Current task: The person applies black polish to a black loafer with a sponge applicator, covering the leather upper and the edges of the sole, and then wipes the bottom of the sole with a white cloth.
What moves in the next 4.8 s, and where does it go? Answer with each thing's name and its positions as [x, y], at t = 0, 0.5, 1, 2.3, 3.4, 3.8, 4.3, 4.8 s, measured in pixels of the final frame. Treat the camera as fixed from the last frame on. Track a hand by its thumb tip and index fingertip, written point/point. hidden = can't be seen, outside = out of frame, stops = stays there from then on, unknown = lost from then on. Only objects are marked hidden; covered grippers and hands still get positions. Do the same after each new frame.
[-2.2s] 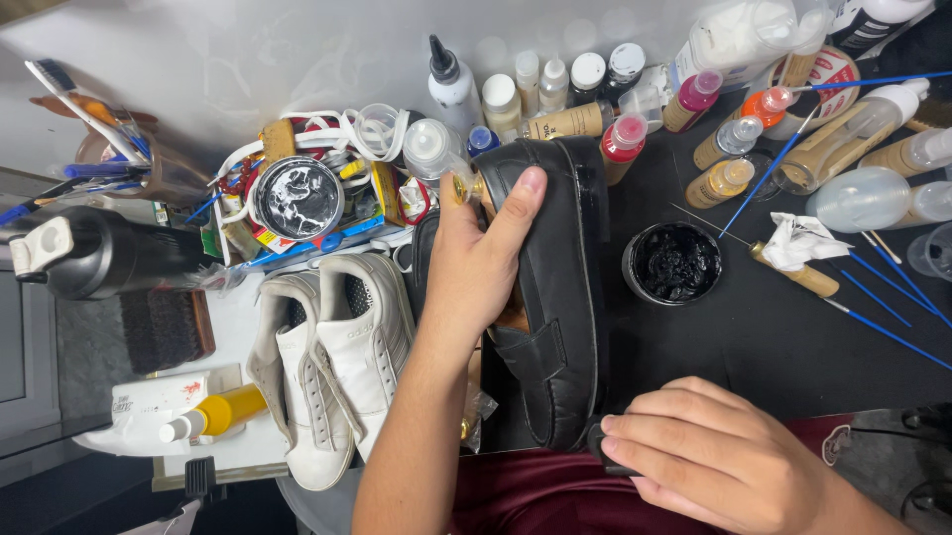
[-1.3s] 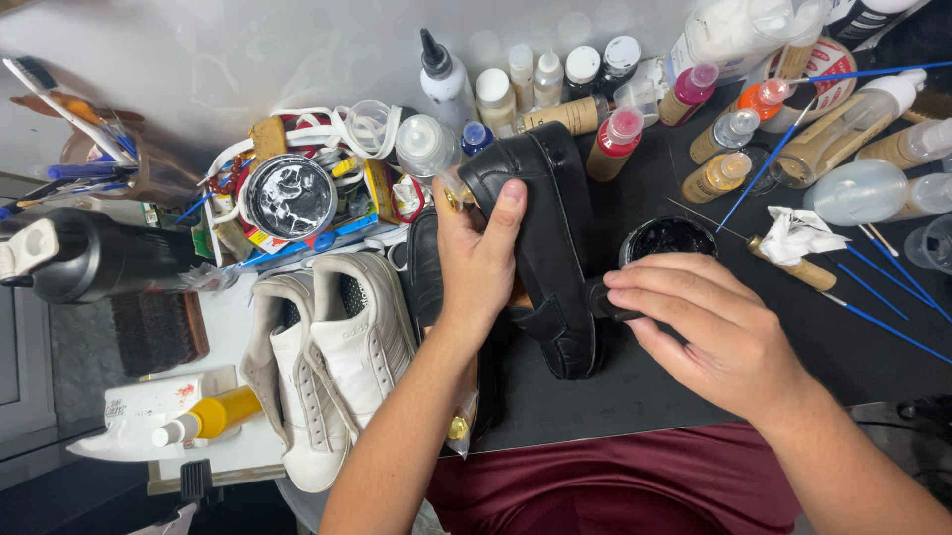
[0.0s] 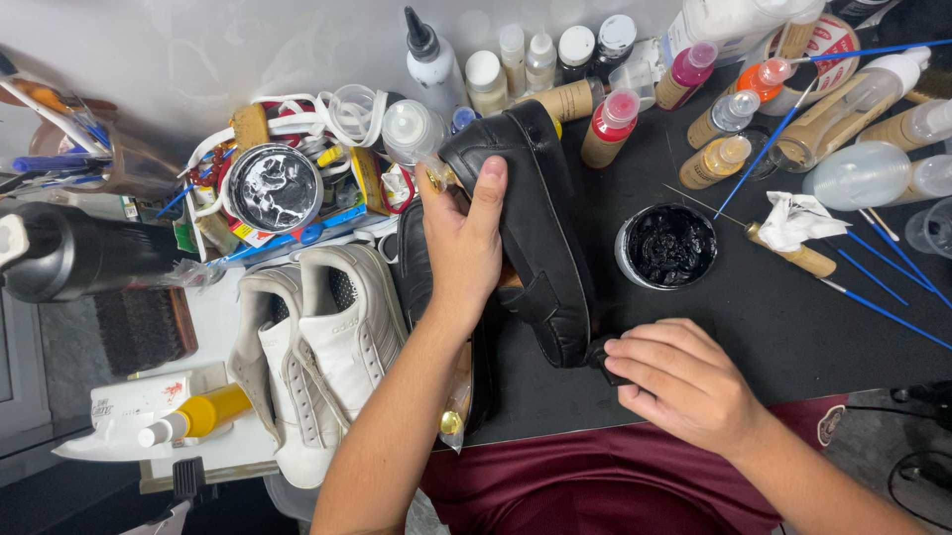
black leather loafer with shoe tree: [530, 235] [529, 235] [533, 299] [577, 301] [603, 328] [612, 323] [621, 320] [633, 322]
black sponge polish applicator: [607, 361] [604, 369] [750, 346] [688, 236] [784, 427] [824, 472] [843, 468] [802, 473]
left hand: [495, 165]/[472, 152] [492, 165]/[466, 146] [574, 194]/[488, 176] [608, 364]/[655, 323] [554, 371]/[649, 287] [561, 369]/[651, 278] [576, 368]/[659, 276] [580, 369]/[659, 264]
right hand: [616, 380]/[613, 357] [614, 390]/[609, 367] [754, 354]/[773, 338] [691, 247]/[693, 224] [792, 443]/[814, 386] [818, 475]/[869, 436] [829, 460]/[878, 417] outside/[856, 500]

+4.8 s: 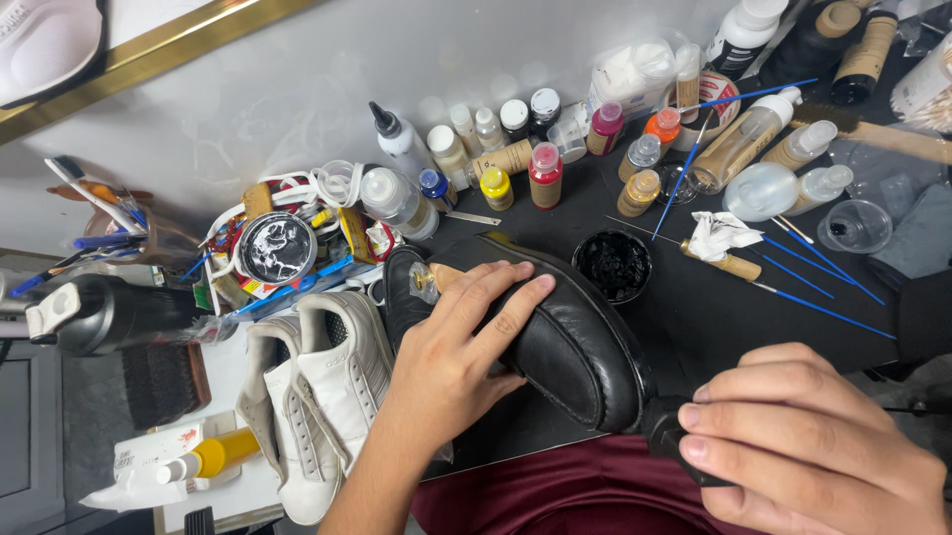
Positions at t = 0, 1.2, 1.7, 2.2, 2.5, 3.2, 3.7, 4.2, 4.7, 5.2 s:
black leather loafer with shoe tree: [547, 330] [559, 328] [574, 330] [560, 327] [518, 350] [546, 362] [559, 353] [544, 347] [538, 328] [530, 332]
black sponge polish applicator: [672, 431] [681, 422] [711, 388] [728, 360] [639, 256] [611, 268] [693, 298] [675, 289] [657, 324] [644, 310]
left hand: [518, 380]/[548, 277] [539, 382]/[540, 259] [586, 405]/[542, 259] [594, 422]/[511, 268] [561, 396]/[500, 292] [585, 448]/[527, 292] [574, 418]/[540, 277] [571, 409]/[519, 274] [568, 396]/[504, 258] [573, 401]/[499, 264]
right hand: [692, 495]/[702, 441] [680, 470]/[695, 437] [710, 432]/[750, 402] [742, 373]/[787, 337] [635, 267]/[632, 237] [614, 279]/[606, 253] [719, 312]/[697, 264] [702, 302]/[672, 248] [670, 347]/[646, 301] [672, 338]/[666, 305]

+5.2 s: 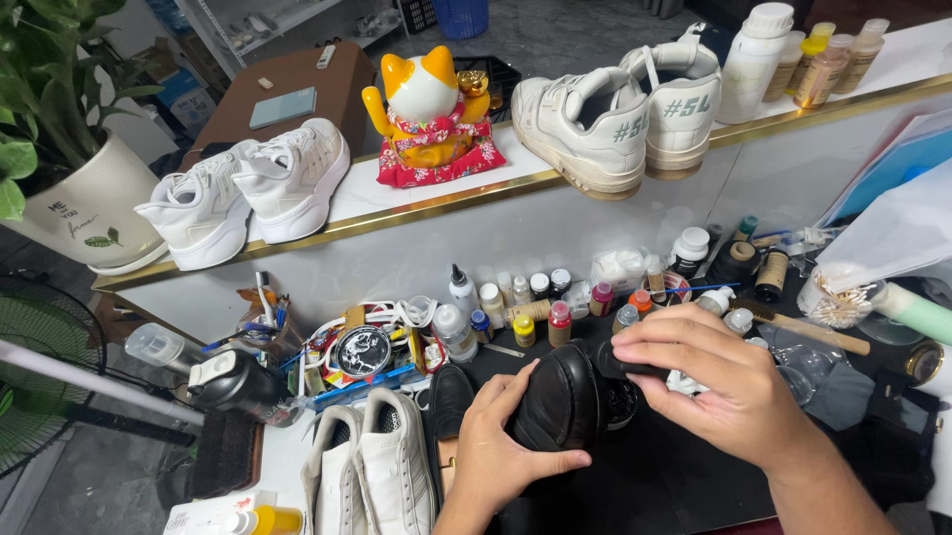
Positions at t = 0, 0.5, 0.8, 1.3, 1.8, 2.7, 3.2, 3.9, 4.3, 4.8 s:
black leather loafer with shoe tree: [556, 409] [557, 413] [556, 420] [551, 451] [537, 465] stops
black sponge polish applicator: [620, 363] [605, 388] [605, 356] [593, 365] [571, 382] [565, 369] [560, 369] [605, 386] [607, 400] [575, 367]
left hand: [586, 461]/[537, 363] [584, 448]/[535, 364] [583, 438]/[537, 367] [565, 419]/[553, 404] [549, 436]/[538, 427] [542, 422]/[534, 427] [542, 417]/[542, 428] [539, 414]/[539, 418] [543, 418]/[542, 416] [547, 421]/[540, 419]
right hand: [638, 385]/[628, 354] [630, 403]/[610, 374] [622, 372]/[610, 343] [603, 378]/[594, 352] [578, 386]/[570, 367] [575, 378]/[567, 358] [568, 377]/[558, 357] [610, 393]/[604, 371] [611, 411]/[603, 391] [584, 371]/[577, 351]

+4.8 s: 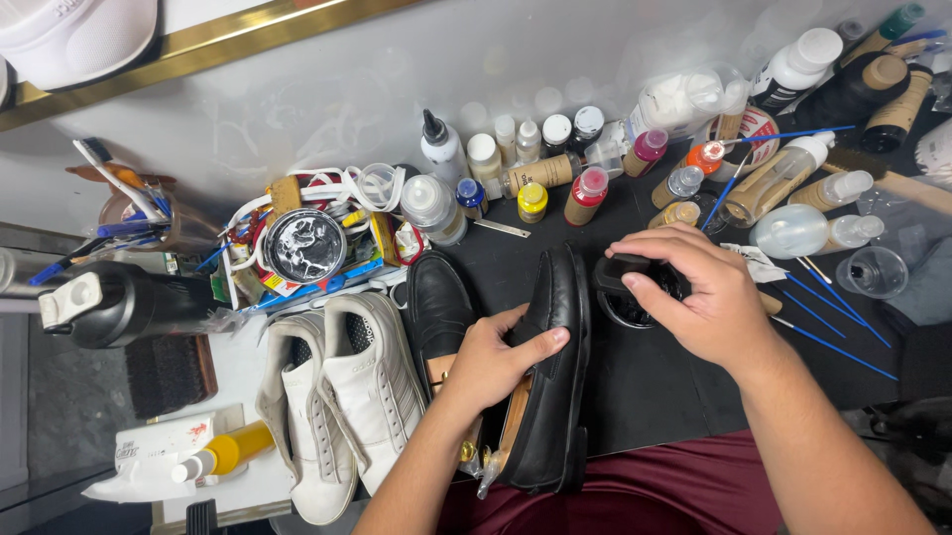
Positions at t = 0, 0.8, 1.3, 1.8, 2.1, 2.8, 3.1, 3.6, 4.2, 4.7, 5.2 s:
black sponge polish applicator: [617, 273] [597, 256] [598, 264] [601, 318] [583, 299] [600, 315] [587, 296] [584, 308] [590, 370] [593, 377] [591, 389]
left hand: [563, 335]/[548, 313] [565, 338]/[547, 313] [560, 334]/[547, 316] [557, 328]/[546, 314] [554, 326]/[547, 311] [557, 329]/[546, 313] [554, 324]/[547, 311] [553, 322]/[547, 313] [547, 318]/[544, 312] [542, 317]/[541, 311] [537, 312]/[537, 308]
right hand: [629, 280]/[623, 250] [608, 267]/[598, 237] [609, 277]/[599, 247] [612, 329]/[598, 303] [596, 315]/[583, 286] [607, 317]/[591, 290] [600, 307]/[585, 279] [605, 321]/[593, 297] [606, 374]/[589, 351] [605, 392]/[588, 365] [607, 404]/[592, 377]

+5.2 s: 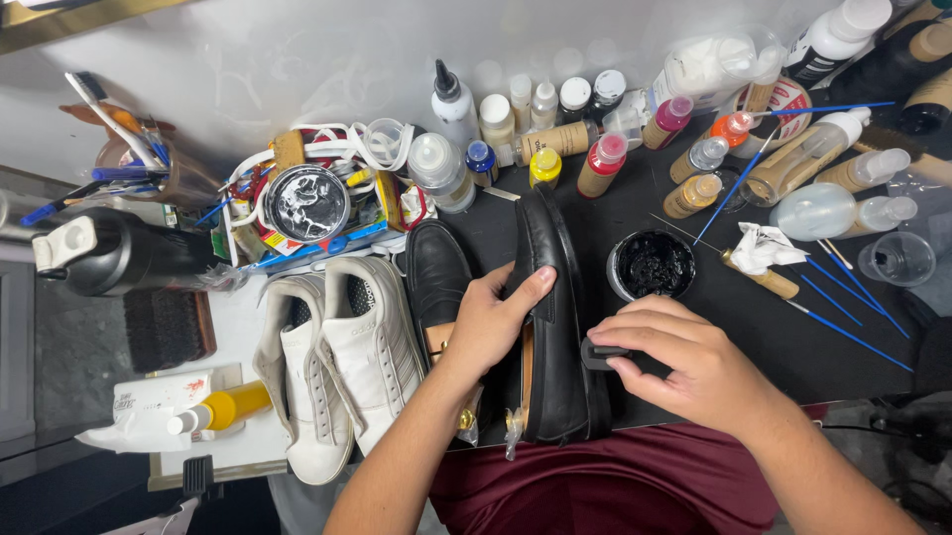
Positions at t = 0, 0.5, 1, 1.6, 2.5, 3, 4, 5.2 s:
black sponge polish applicator: [601, 354] [607, 391] [600, 327] [623, 390] [619, 443] [625, 413] [601, 359] [604, 356]
right hand: [617, 369]/[603, 341] [623, 404]/[602, 379] [612, 341]/[601, 311] [637, 405]/[624, 378] [638, 450]/[624, 428] [631, 419]/[616, 392] [619, 365]/[599, 342] [614, 375]/[605, 340]

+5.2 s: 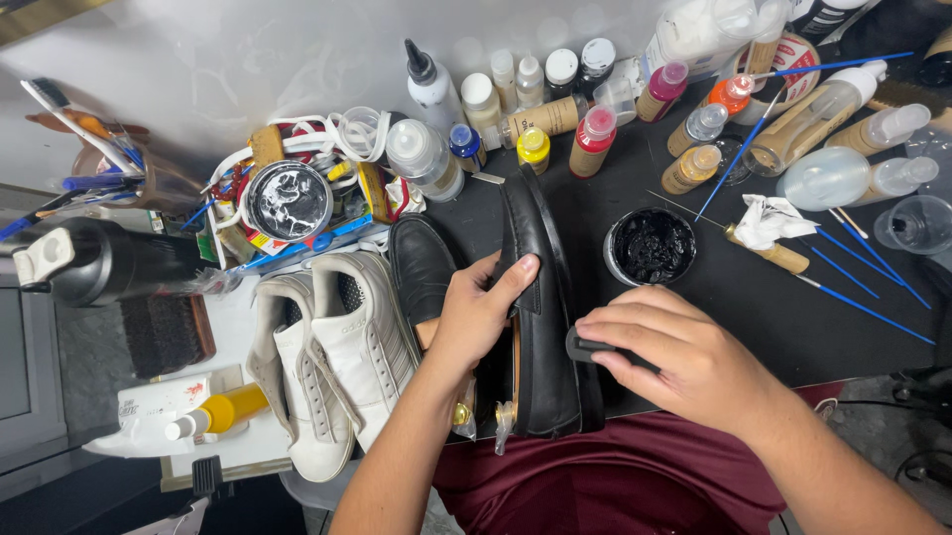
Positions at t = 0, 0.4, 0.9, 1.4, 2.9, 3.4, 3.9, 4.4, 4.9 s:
black leather loafer with shoe tree: [543, 308] [539, 307] [525, 293] [519, 278] [581, 344] [585, 352] [577, 353] stops
black sponge polish applicator: [589, 345] [614, 425] [634, 425] [751, 359] [696, 410] [701, 417] [686, 418] [689, 414] [706, 416]
left hand: [531, 263]/[541, 261] [527, 261]/[536, 260] [505, 235]/[523, 244] [487, 242]/[512, 247] [556, 341]/[565, 288] [570, 362]/[565, 294] [569, 363]/[556, 301] [577, 375]/[553, 298] [562, 366]/[555, 300]
right hand: [601, 364]/[588, 328] [624, 432]/[605, 407] [644, 432]/[632, 418] [765, 360]/[745, 340] [711, 423]/[690, 393] [722, 428]/[699, 396] [696, 431]/[687, 403] [703, 424]/[688, 398] [732, 425]/[707, 396]

